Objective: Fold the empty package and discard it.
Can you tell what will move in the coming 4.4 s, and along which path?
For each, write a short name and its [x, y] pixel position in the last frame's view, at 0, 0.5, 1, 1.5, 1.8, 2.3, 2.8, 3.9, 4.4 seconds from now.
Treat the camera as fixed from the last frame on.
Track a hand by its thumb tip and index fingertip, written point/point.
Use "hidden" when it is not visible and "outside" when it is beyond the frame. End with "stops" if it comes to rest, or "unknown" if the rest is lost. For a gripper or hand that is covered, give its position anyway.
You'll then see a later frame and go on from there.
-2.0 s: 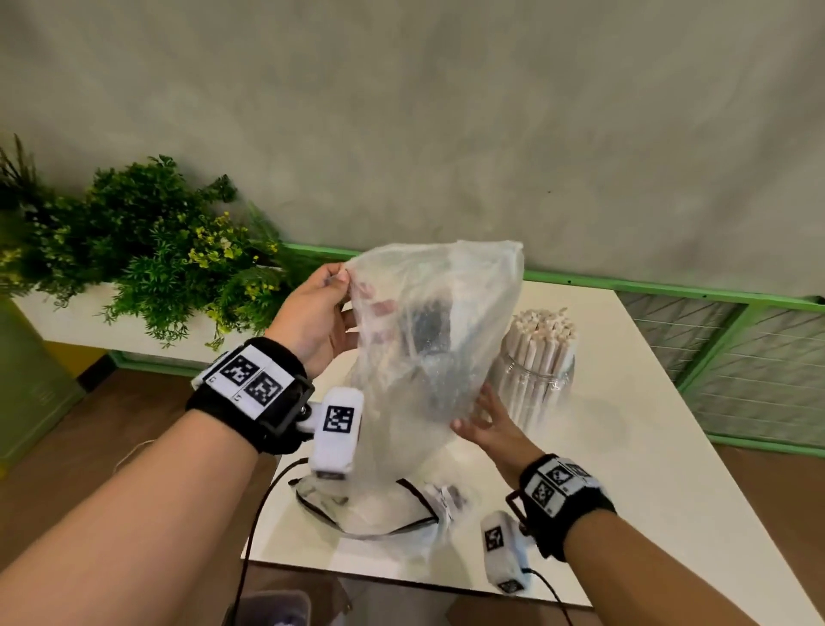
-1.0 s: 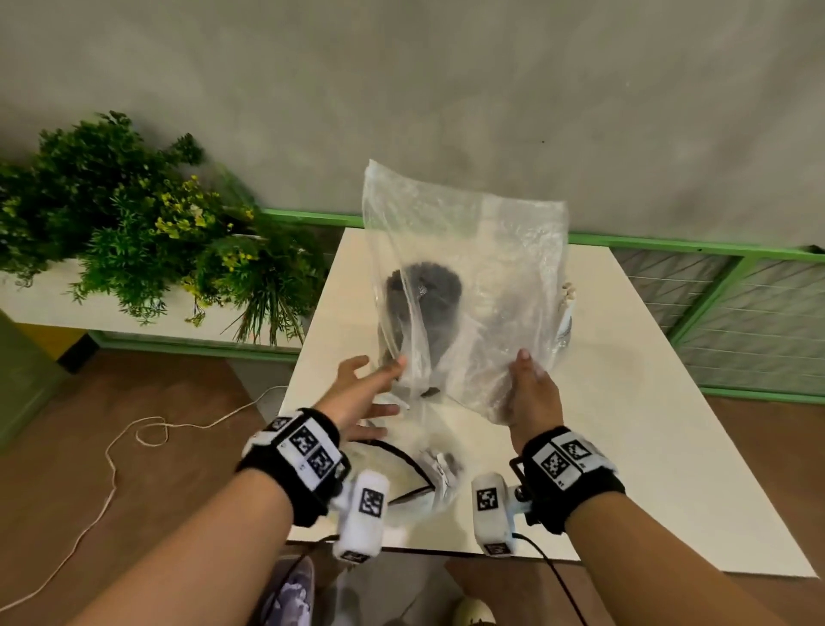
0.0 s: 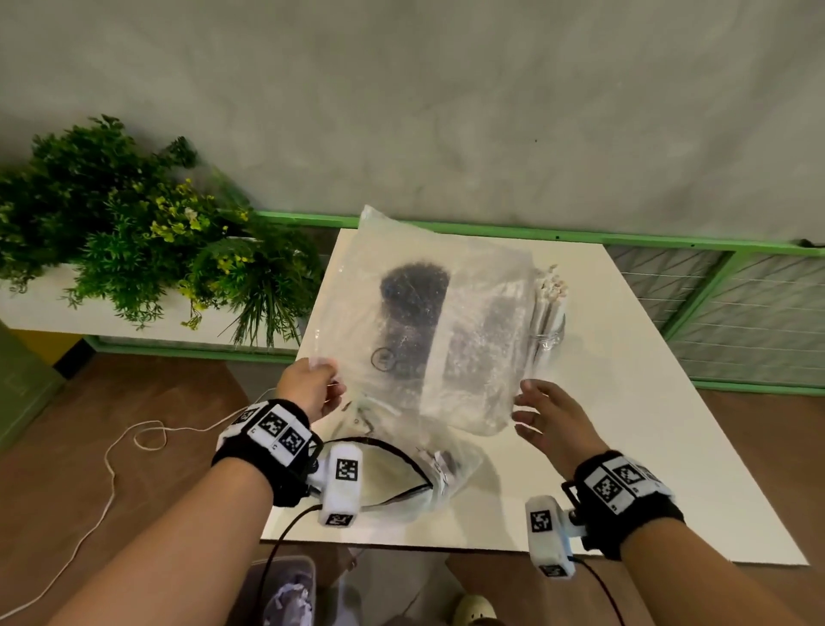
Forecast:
clear plastic bag marked XL: [425, 325] [414, 329] [417, 327] [466, 342] [469, 340] [479, 263] [490, 160] [451, 256] [467, 272]
left hand: [334, 363]/[338, 365] [323, 377]/[328, 372] [332, 396]/[337, 397] [434, 273]/[448, 222] [441, 229]/[440, 222] [415, 144]/[409, 142] [391, 60]/[403, 69] [404, 255]/[401, 254] [428, 233]/[485, 239]
right hand: [518, 378]/[519, 385] [526, 425]/[527, 424] [511, 392]/[503, 389] [593, 359]/[587, 345] [628, 319]/[625, 303] [597, 236]/[591, 240] [639, 155]/[694, 126] [541, 192]/[563, 187] [436, 316]/[508, 221]

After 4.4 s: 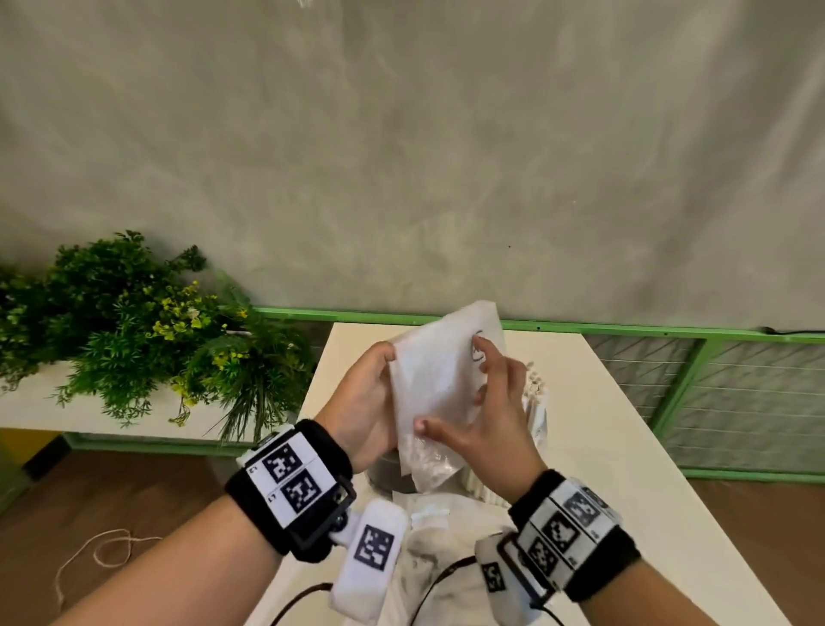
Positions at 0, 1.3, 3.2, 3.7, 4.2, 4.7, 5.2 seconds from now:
frosted Dazy bag with black zipper: [445, 555] [445, 555] [445, 555] [445, 555] [445, 555] [461, 606] [452, 551]
left hand: [405, 351]/[456, 355] [396, 354]/[408, 338] unknown
right hand: [413, 428]/[476, 336] [495, 369]/[491, 359] unknown

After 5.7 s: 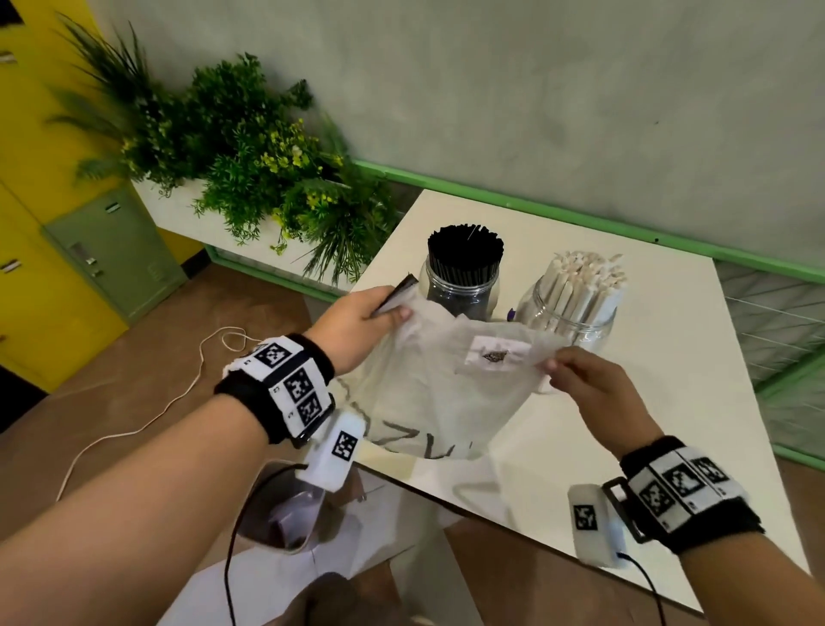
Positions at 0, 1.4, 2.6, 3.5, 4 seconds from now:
frosted Dazy bag with black zipper: [449, 381] [425, 419] [464, 454] [430, 416] [410, 407]
left hand: [406, 308]/[407, 313] [344, 451]/[335, 453] [362, 441]/[376, 406] [338, 412]/[329, 428] [367, 425]/[359, 424]
right hand: [540, 361]/[541, 371] [477, 506]/[471, 460] [543, 437]/[546, 472] [470, 463]/[473, 403] [460, 404]/[450, 399]

